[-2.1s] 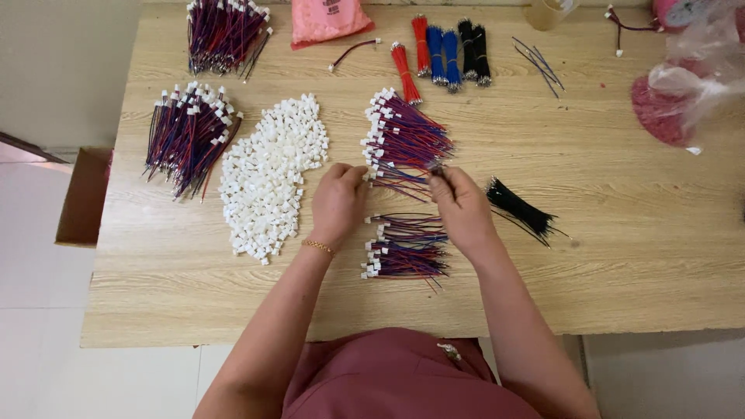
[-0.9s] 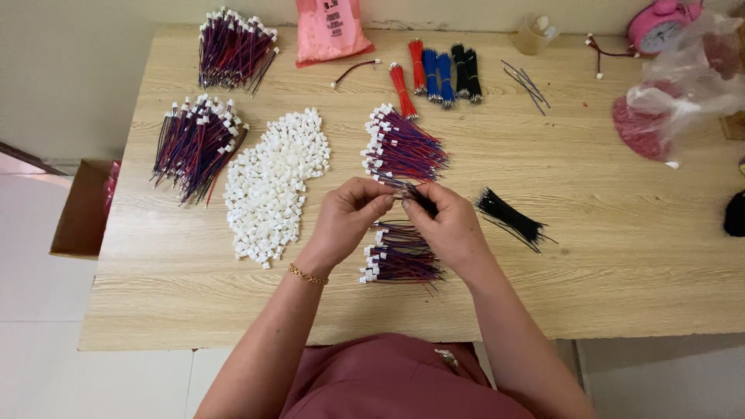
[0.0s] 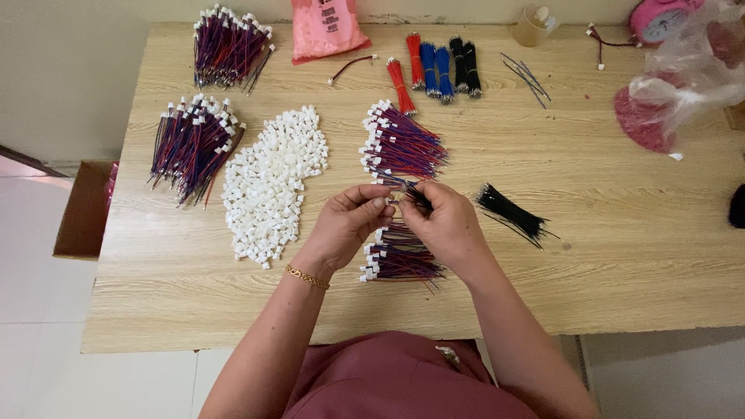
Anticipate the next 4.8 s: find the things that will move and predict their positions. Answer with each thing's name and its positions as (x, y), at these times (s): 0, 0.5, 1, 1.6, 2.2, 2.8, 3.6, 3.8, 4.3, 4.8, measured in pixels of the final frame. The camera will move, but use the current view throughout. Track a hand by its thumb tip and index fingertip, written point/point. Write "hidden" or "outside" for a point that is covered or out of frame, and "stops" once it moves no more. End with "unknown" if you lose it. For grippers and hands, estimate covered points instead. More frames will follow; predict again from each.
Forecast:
small bunch of black wires: (418, 199) (418, 201) (411, 204) (444, 174) (433, 177) (432, 189) (422, 197) (421, 197) stops
red and blue wire with white connector: (398, 204) (398, 205) (395, 210) (406, 221) hidden hidden hidden hidden hidden hidden
red and blue wire with white connector: hidden hidden hidden (401, 182) (404, 177) (406, 176) (401, 195) (400, 196) (399, 201) (398, 206)
left hand: (381, 200)/(387, 192) (383, 202)/(387, 193) (385, 207)/(390, 199) (376, 212)/(374, 205) (379, 180)/(380, 174) (381, 181)/(386, 174) (387, 199)/(391, 190) (388, 201)/(393, 188) (384, 200)/(391, 190) (385, 205)/(390, 195)
right hand: (402, 203)/(407, 200) (400, 204)/(405, 202) (393, 206)/(401, 202) (439, 177)/(427, 176) (428, 180)/(426, 185) (419, 190)/(418, 188) (409, 200)/(409, 194) (405, 200)/(412, 194) (406, 198)/(412, 193) (403, 204)/(408, 196)

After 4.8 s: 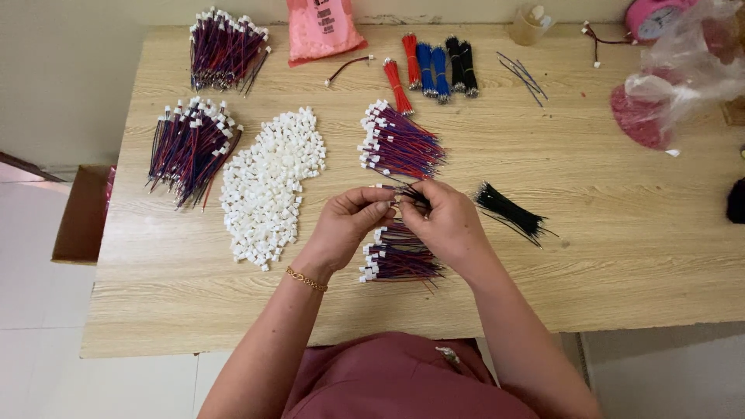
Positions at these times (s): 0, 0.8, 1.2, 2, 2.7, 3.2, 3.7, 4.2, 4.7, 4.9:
small bunch of black wires: (416, 198) (411, 203) (448, 169) (435, 185) (417, 197) (417, 196) (406, 199) (440, 157) (420, 185) (420, 187)
red and blue wire with white connector: hidden hidden (402, 185) (402, 180) (390, 195) (392, 197) (390, 204) (404, 214) hidden hidden
left hand: (384, 206)/(389, 196) (387, 208)/(390, 200) (371, 214)/(375, 208) (384, 183)/(385, 174) (373, 185)/(381, 193) (378, 188)/(382, 198) (385, 195)/(387, 204) (372, 196)/(368, 187) (376, 190)/(375, 183) (386, 194)/(385, 183)
right hand: (402, 204)/(407, 197) (394, 207)/(398, 203) (438, 174)/(428, 176) (416, 184)/(416, 181) (396, 198)/(397, 195) (401, 197)/(407, 194) (391, 202)/(397, 195) (437, 165)/(431, 172) (415, 189)/(413, 188) (415, 192)/(413, 191)

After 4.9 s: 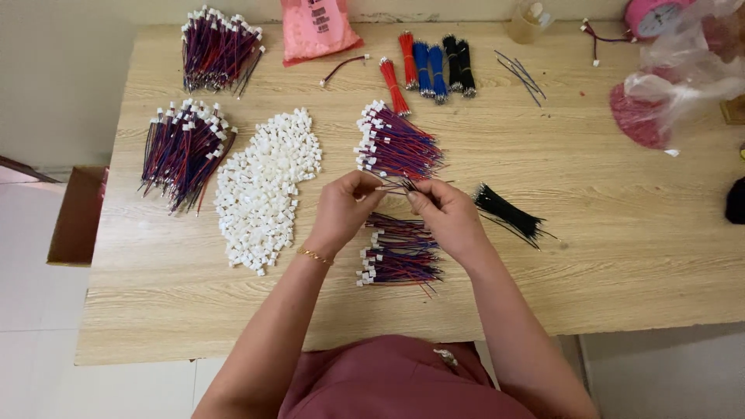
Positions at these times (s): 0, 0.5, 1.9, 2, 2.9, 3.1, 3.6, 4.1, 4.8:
small bunch of black wires: (417, 190) (407, 201) (411, 199) (410, 199) (401, 206) (404, 190) (411, 186) (403, 200) (410, 203)
red and blue wire with white connector: (395, 190) (393, 201) (388, 200) (387, 200) (386, 212) (392, 215) hidden hidden hidden
left hand: (382, 196)/(382, 185) (383, 198)/(387, 194) (376, 196)/(381, 187) (375, 196)/(380, 188) (379, 209)/(385, 201) (375, 210)/(378, 202) (368, 194)/(368, 189) (386, 199)/(387, 192) (375, 197)/(385, 193)
right hand: (412, 195)/(410, 194) (400, 208)/(399, 203) (395, 197)/(400, 193) (394, 200)/(397, 196) (390, 207)/(393, 206) (403, 196)/(406, 206) (410, 192)/(407, 197) (395, 207)/(398, 198) (395, 208)/(395, 202)

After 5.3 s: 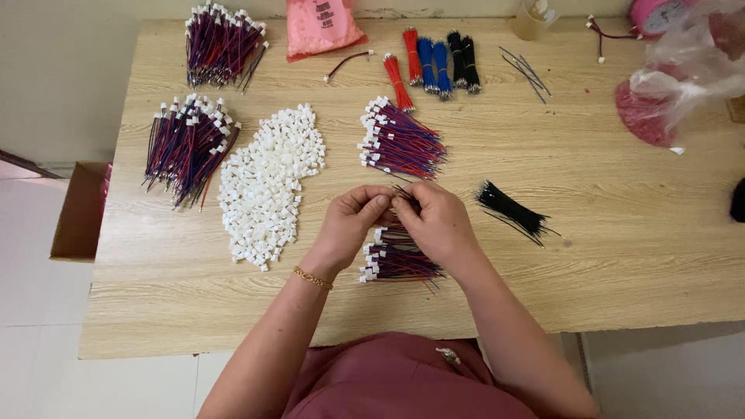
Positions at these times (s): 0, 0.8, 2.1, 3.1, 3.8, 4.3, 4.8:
small bunch of black wires: (410, 199) (420, 179) (415, 198) (410, 200) (442, 162) (436, 176) (420, 185)
red and blue wire with white connector: hidden (395, 175) (394, 200) (393, 203) (412, 211) hidden hidden
left hand: (385, 197)/(392, 192) (371, 171)/(372, 165) (378, 193)/(384, 188) (386, 197)/(390, 193) (394, 184)/(388, 174) (381, 174)/(379, 167) (390, 184)/(394, 177)
right hand: (398, 201)/(400, 199) (418, 187)/(415, 190) (398, 205)/(404, 200) (395, 205)/(401, 201) (445, 167)/(440, 169) (431, 181)/(431, 178) (414, 192)/(413, 186)

